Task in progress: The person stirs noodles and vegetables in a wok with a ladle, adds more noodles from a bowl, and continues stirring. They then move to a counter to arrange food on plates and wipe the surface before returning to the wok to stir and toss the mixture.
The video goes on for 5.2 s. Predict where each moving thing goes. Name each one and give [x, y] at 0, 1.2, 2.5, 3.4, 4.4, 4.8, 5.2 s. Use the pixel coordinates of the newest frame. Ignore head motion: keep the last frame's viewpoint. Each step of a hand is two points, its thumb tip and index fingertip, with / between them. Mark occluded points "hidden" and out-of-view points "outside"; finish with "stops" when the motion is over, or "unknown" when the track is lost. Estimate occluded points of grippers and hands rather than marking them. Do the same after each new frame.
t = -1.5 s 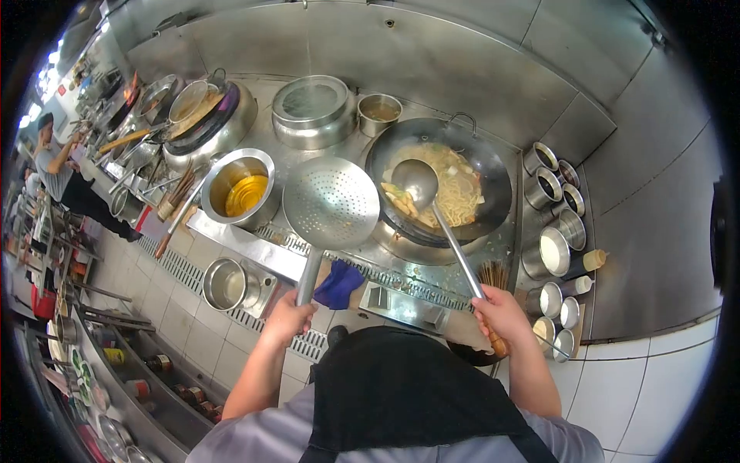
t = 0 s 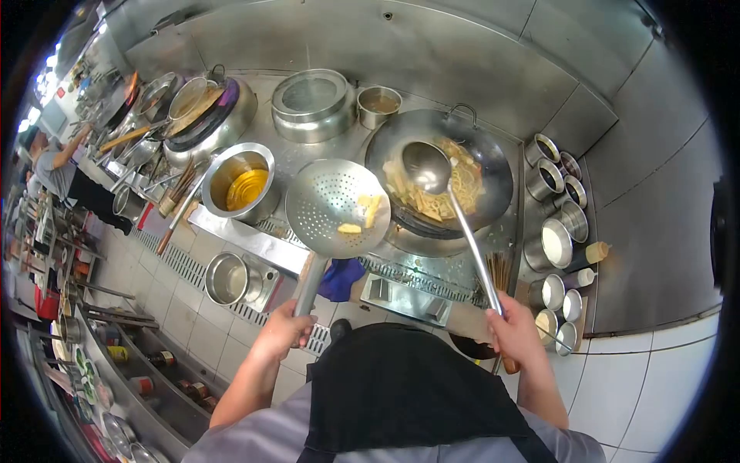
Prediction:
long steel ladle with wooden grip: [453, 199] [436, 201] [443, 199] [443, 216] [462, 217] [462, 219] [453, 221]
ginger and garlic pieces: [363, 214] [339, 211] [336, 208] [339, 220] stops
right hand: [487, 316]/[482, 302] [464, 285]/[460, 281] [474, 273]/[466, 271] [479, 313]/[472, 300] [483, 307]/[478, 302] [490, 319]/[484, 307] [478, 313]/[479, 301]

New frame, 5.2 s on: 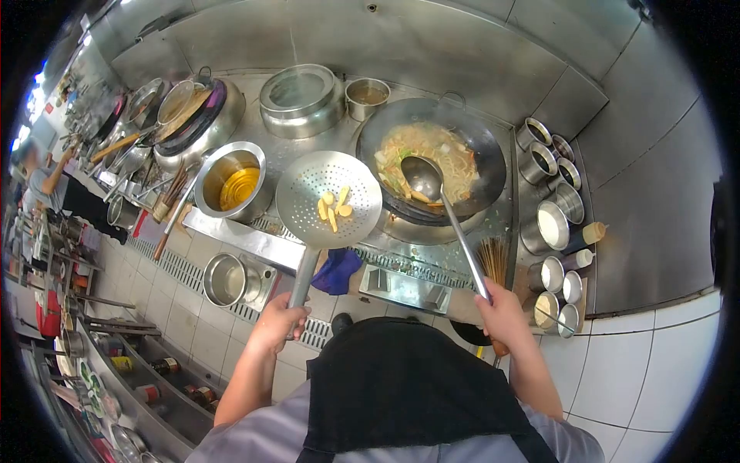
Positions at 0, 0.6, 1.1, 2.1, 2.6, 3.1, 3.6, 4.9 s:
long steel ladle with wooden grip: [447, 206] [458, 188] [438, 197] [465, 204] [431, 189] [429, 193] [425, 203] [441, 193]
large perforated steel skimmer: [326, 213] [323, 214] [327, 212] [321, 215] [319, 212] [315, 216] [318, 215] [306, 209]
ginger and garlic pieces: [334, 207] [331, 208] [334, 206] [329, 208] [324, 206] [318, 211] [321, 209] [309, 205]
left hand: [307, 310]/[308, 302] [307, 311]/[304, 308] [307, 307]/[304, 305] [305, 311]/[303, 307] [301, 310]/[301, 303] [298, 313]/[298, 304] [295, 306]/[295, 299] [284, 301]/[287, 293]
right hand: [478, 297]/[479, 286] [480, 284]/[477, 272] [467, 286]/[462, 281] [493, 285]/[486, 284] [464, 283]/[458, 269] [459, 282]/[453, 275] [463, 308]/[457, 301] [471, 271]/[468, 271]

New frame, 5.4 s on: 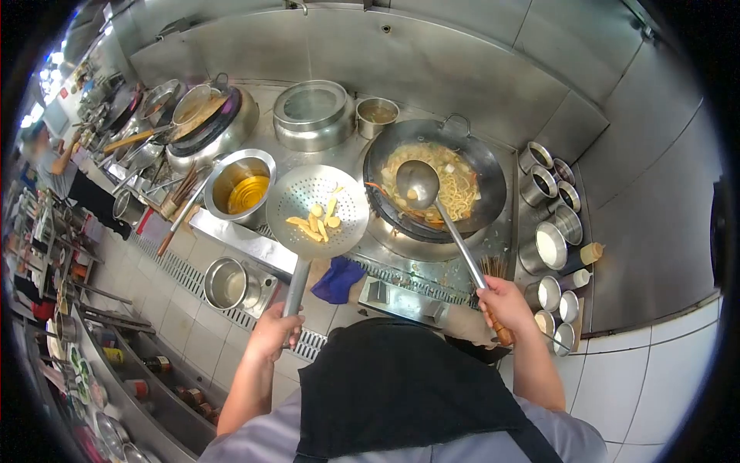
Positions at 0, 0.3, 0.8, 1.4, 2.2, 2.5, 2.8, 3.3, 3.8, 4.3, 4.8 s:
long steel ladle with wooden grip: [443, 213] [441, 210] [443, 213] [418, 188] [469, 162] [437, 170] [425, 179] [429, 175] [423, 190] [426, 194] [420, 199]
large perforated steel skimmer: [314, 225] [341, 238] [349, 242] [334, 226] [316, 214] [321, 208] stops
ginger and garlic pieces: [317, 221] [343, 236] [351, 239] [338, 223] [318, 212] [321, 205] stops
left hand: [302, 318]/[302, 311] [327, 332]/[325, 326] [333, 338]/[332, 330] [320, 324]/[318, 317] [304, 302]/[303, 297] [305, 294]/[305, 289] [307, 293]/[308, 288] [301, 291]/[302, 285] stops
right hand: [478, 293]/[471, 287] [479, 290]/[473, 287] [484, 292]/[477, 292] [475, 294]/[467, 274] [490, 225]/[487, 219] [456, 221]/[454, 223] [458, 242]/[456, 243] [451, 235]/[450, 238] [452, 256]/[451, 256] [448, 269]/[445, 269] [458, 263]/[447, 261]

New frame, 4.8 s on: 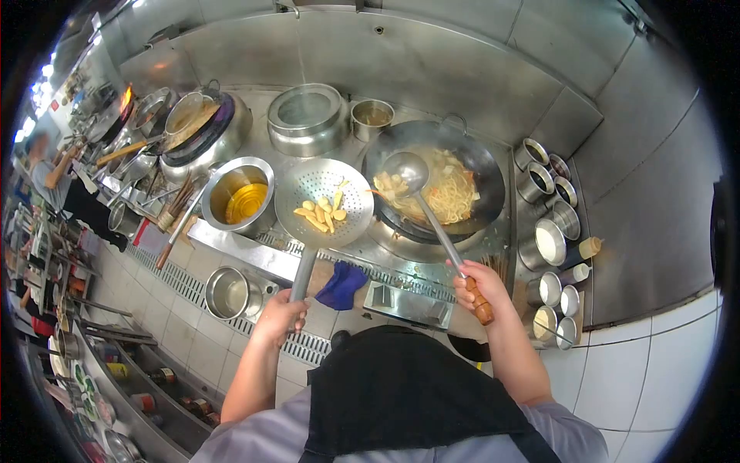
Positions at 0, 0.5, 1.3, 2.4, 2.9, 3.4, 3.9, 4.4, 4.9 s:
long steel ladle with wooden grip: [423, 204] [460, 187] [482, 152] [447, 172] [495, 157] [452, 194] [499, 227] [459, 226] [449, 207]
large perforated steel skimmer: [321, 216] [313, 200] [377, 164] [316, 201] stops
blue cloth: [342, 286] [342, 286] [342, 286] [342, 286] [342, 286] [349, 283] [346, 283] [372, 259] [390, 254]
noodles with vegetables: [438, 189] [438, 189] [438, 189] [426, 188] [431, 189] [432, 199] [434, 185] [435, 171] [438, 164]
ginger and garlic pieces: [321, 212] [313, 196] [379, 163] [319, 200] stops
left hand: [307, 303]/[306, 299] [299, 293]/[299, 288] [352, 248]/[351, 246] [306, 267]/[304, 268] [307, 264]/[308, 264] [347, 280]/[337, 263] [356, 280]/[344, 272] [365, 243]/[378, 241] [382, 236]/[399, 236]
right hand: [463, 265]/[451, 264] [495, 247]/[481, 243] [489, 237]/[485, 223] [478, 221]/[474, 215] [531, 223]/[532, 201] [518, 242]/[506, 222] [561, 288]/[558, 263] [517, 299]/[518, 273] [490, 275]/[494, 254]

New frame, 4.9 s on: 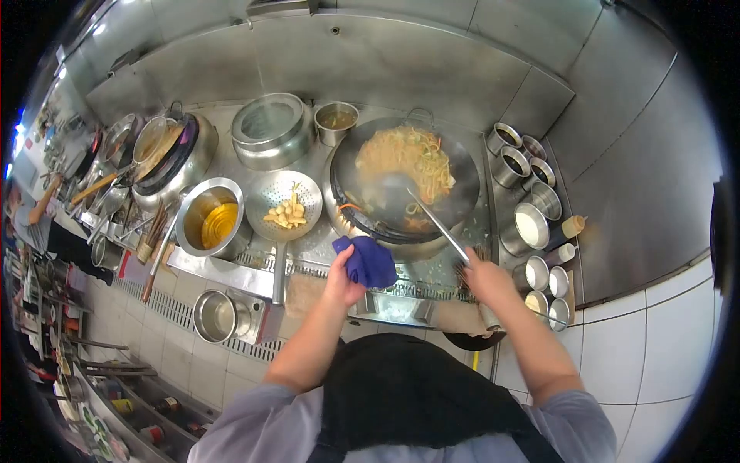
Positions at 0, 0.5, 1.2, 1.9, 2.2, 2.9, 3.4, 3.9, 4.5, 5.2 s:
long steel ladle with wooden grip: [422, 206] [428, 177] [414, 186] [446, 227] [441, 219] [438, 205] [483, 179] [472, 183] [467, 193] [441, 183]
blue cloth: [368, 260] [375, 262] [390, 241] [405, 245] [397, 259] [390, 272] [395, 240] [362, 285] [326, 285] [321, 292]
noodles with vegetables: [406, 163] [405, 177] [417, 184] [420, 177] [414, 192] [414, 182] [404, 189] stops
left hand: [356, 245]/[373, 242] [368, 252]/[376, 247] [384, 221]/[398, 228] [403, 233]/[412, 232] [395, 246]/[404, 246] [390, 260]/[396, 262] [395, 224]/[401, 224] [369, 267]/[374, 276] [338, 282]/[324, 277] [385, 342]/[380, 342]
right hand: [472, 271]/[473, 248] [449, 216]/[449, 214] [484, 229]/[474, 209] [512, 298]/[511, 274] [494, 287]/[493, 265] [489, 278]/[490, 256] [511, 261]/[516, 241] [487, 258]/[486, 243] [490, 260]/[484, 256] [481, 258]/[475, 250]

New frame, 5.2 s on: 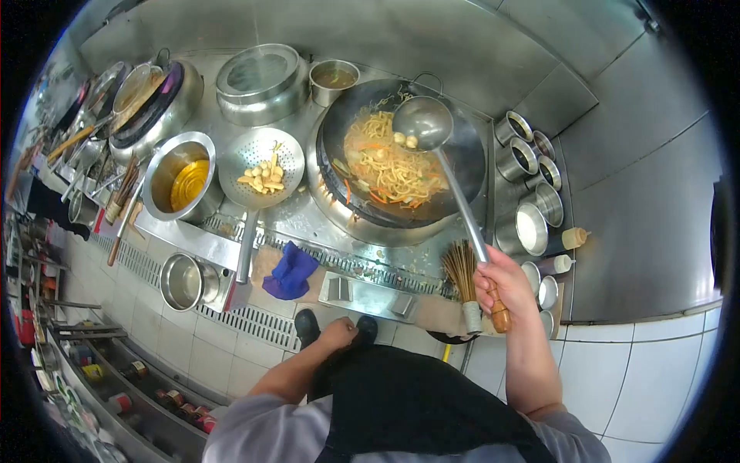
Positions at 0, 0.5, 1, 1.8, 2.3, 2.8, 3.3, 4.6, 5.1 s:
long steel ladle with wooden grip: [446, 168] [421, 184] [449, 169] [362, 122] [393, 204] [443, 228] [469, 179] [477, 152] [451, 181]
noodles with vegetables: [394, 164] [394, 164] [394, 164] [394, 164] [394, 164] [397, 154] [400, 148] [399, 166] [393, 175]
left hand: [356, 329]/[351, 327] [369, 298]/[372, 299] [357, 305]/[360, 307] [252, 328]/[258, 325] [215, 285]/[219, 287] [223, 264]/[227, 264] [281, 283]/[282, 284] [274, 277]/[277, 278] [283, 271]/[283, 271]
right hand: [480, 265]/[473, 254] [473, 268]/[461, 254] [498, 255]/[481, 240] [414, 242]/[416, 202] [459, 328]/[460, 289] [505, 332]/[505, 289] [454, 258]/[468, 235] [522, 235]/[519, 201] [510, 278]/[507, 240]

